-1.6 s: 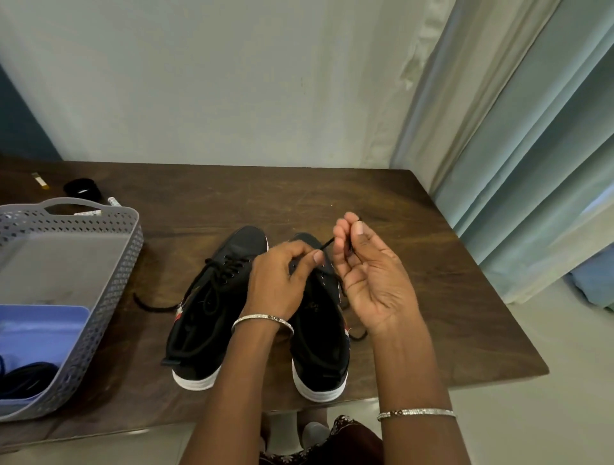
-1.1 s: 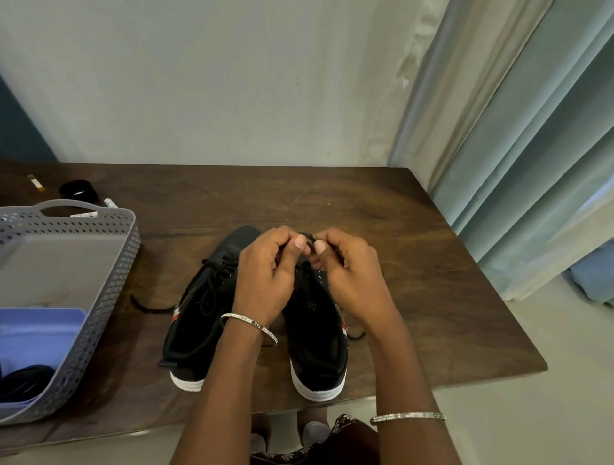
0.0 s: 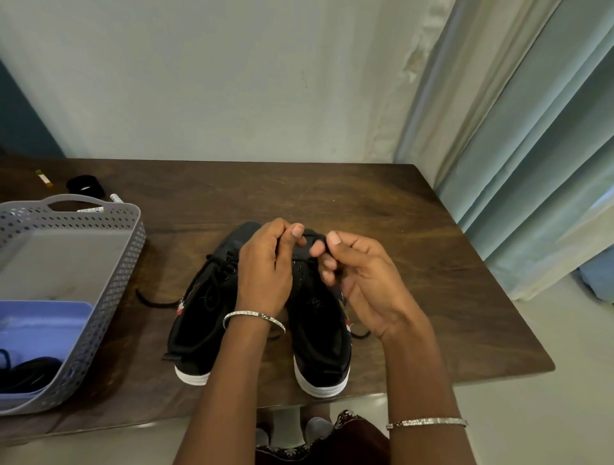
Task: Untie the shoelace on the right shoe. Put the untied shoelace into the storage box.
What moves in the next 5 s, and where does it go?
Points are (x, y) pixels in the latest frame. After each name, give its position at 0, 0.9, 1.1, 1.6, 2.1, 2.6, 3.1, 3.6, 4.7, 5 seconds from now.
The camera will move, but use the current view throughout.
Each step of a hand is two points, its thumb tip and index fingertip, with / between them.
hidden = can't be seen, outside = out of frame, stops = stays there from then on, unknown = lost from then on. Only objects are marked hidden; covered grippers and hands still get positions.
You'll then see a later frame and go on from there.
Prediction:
black shoelace: (319, 241) (325, 230) (342, 228) (327, 239) (335, 232) (352, 218) (343, 239) (329, 255) outside outside
left hand: (294, 226)/(299, 248) (309, 232)/(310, 256) (326, 252)/(325, 273) (302, 226)/(304, 251) (322, 230)/(326, 259) (328, 251)/(330, 272) (310, 225)/(310, 256) (311, 219)/(314, 252) outside outside
right hand: (327, 235)/(310, 251) (344, 216)/(325, 227) (350, 218)/(336, 209) (334, 228)/(314, 247) (338, 233)/(330, 249) (371, 212)/(349, 197) (355, 229)/(334, 249) (337, 230)/(312, 252) outside outside

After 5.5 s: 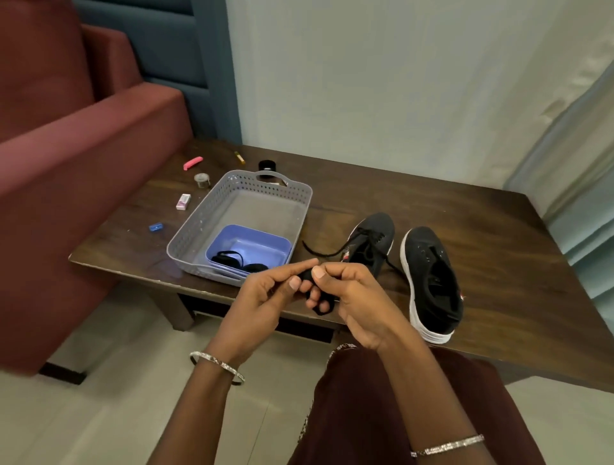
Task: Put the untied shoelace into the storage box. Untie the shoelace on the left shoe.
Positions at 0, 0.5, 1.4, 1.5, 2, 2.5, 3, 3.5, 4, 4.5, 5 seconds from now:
black shoelace: (317, 290) (288, 245) (264, 251) (264, 252) stops
black sneaker without lace: (432, 283) (432, 283) (432, 283) (432, 283) (432, 283) (432, 283) (436, 279) (500, 291) (506, 287) stops
black sneaker with lace: (366, 251) (366, 251) (366, 251) (366, 251) (366, 251) (366, 251) (370, 254) (392, 266) (412, 271) (406, 277) (407, 276)
black shoelace: (366, 240) (366, 240) (366, 240) (366, 240) (366, 240) (366, 240) (366, 240) (366, 240) (366, 240) (410, 254) (446, 259)
left hand: (300, 279)/(315, 260) (279, 239)/(286, 234) (249, 245)/(246, 250) (247, 247)/(244, 251) (258, 240)/(243, 248) (336, 251)/(333, 258) (369, 285)/(362, 281) (410, 300)/(404, 300) (428, 266)/(409, 282) (407, 274)/(400, 264) (417, 271)/(405, 261)
right hand: (313, 269)/(302, 288) (289, 223)/(280, 243) (273, 241)/(273, 238) (275, 239)/(273, 237) (279, 227)/(282, 227) (445, 274)/(451, 275) (428, 305)/(438, 305) (492, 322)/(508, 325) (428, 260)/(428, 253) (427, 257)/(429, 259) (545, 242)/(543, 250)

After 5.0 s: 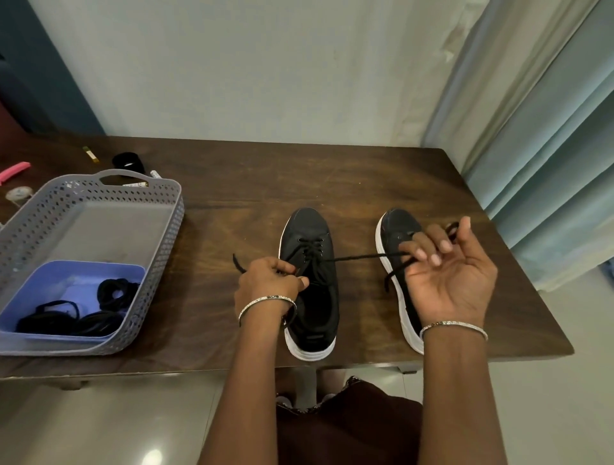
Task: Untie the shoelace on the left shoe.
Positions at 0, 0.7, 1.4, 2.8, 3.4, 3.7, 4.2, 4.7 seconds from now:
black shoelace: (345, 258) (307, 255) (306, 249) (307, 252) (309, 250) (306, 249) (326, 251) (362, 255)
left hand: (315, 279)/(301, 266) (287, 251)/(297, 250) (261, 223)/(260, 222) (297, 262)/(299, 271) (294, 262)/(293, 276) (297, 251)/(302, 252) (296, 258)/(305, 266) (292, 261)/(301, 266)
right hand: (456, 217)/(453, 231) (333, 268)/(328, 261) (317, 251)/(315, 253) (317, 258)/(316, 255) (322, 251)/(321, 255) (313, 255)/(311, 250) (341, 218)/(335, 255) (454, 217)/(454, 252)

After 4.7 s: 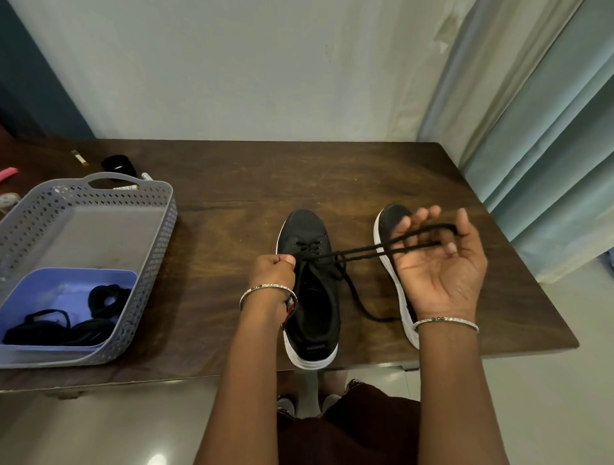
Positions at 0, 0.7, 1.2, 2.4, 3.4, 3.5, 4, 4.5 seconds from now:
black shoelace: (360, 253) (291, 244) (251, 256) (301, 263) (309, 248) (318, 247) (302, 254) (321, 250)
left hand: (289, 261)/(298, 266) (265, 215)/(267, 211) (217, 224)/(208, 201) (297, 261)/(301, 266) stops
right hand: (454, 211)/(455, 247) (326, 274)/(334, 275) (332, 266)/(337, 273) (309, 258)/(304, 250) (317, 238)/(315, 234) (332, 244)/(334, 240) (308, 255)/(300, 251) (341, 245)/(340, 219)

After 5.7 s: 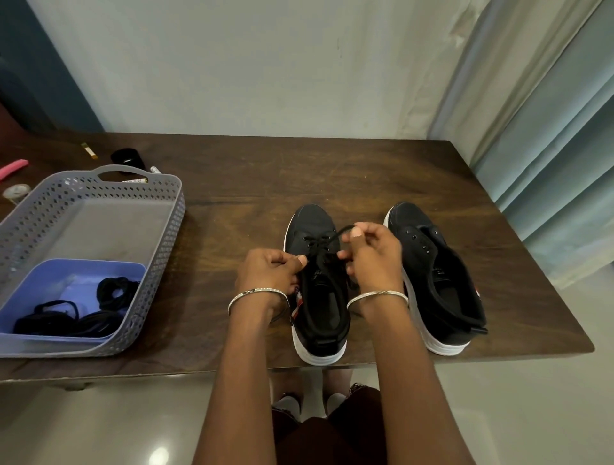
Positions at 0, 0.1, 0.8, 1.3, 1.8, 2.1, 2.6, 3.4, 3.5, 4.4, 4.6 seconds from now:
black shoelace: (329, 243) (330, 244) (329, 248) (325, 244) (320, 248) (322, 251) (316, 247) (307, 249) (309, 245) (306, 245) (318, 249)
left hand: (306, 258)/(305, 267) (305, 258)/(304, 267) (305, 258)/(305, 266) (306, 258)/(305, 268) (311, 257)/(309, 245) (316, 258)/(319, 241) (312, 248)/(307, 248) (278, 251)/(279, 242) (278, 240)/(290, 227) (293, 239)/(303, 229) (319, 258)/(319, 249)
right hand: (354, 230)/(352, 228) (358, 238)/(360, 232) (353, 242)/(352, 236) (355, 235)/(350, 236) (314, 275)/(330, 253) (325, 266)/(339, 260) (330, 261)/(341, 269) (326, 261)/(338, 268) stops

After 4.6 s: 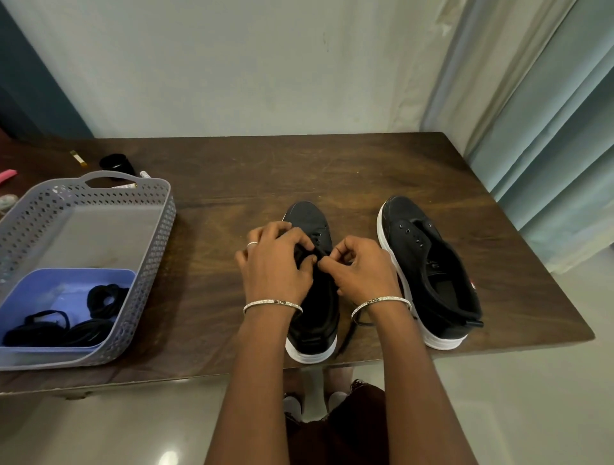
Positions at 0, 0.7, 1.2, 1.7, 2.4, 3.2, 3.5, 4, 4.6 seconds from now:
black shoelace: (309, 247) (305, 248) (292, 250) (309, 248) (295, 246) (274, 250) (307, 244) (313, 246) (317, 247)
left hand: (310, 257)/(309, 247) (302, 249)/(311, 242) (273, 250)/(274, 245) (312, 256)/(310, 244) (285, 240)/(293, 227) (247, 251)/(246, 251) (309, 246)/(307, 232) (299, 239)/(298, 238) (310, 242)/(308, 237)
right hand: (315, 258)/(329, 265) (317, 260)/(322, 256) (318, 262)/(325, 261) (315, 260)/(321, 258) (318, 262)/(322, 259) (320, 261)/(326, 259) (320, 260)/(322, 252) stops

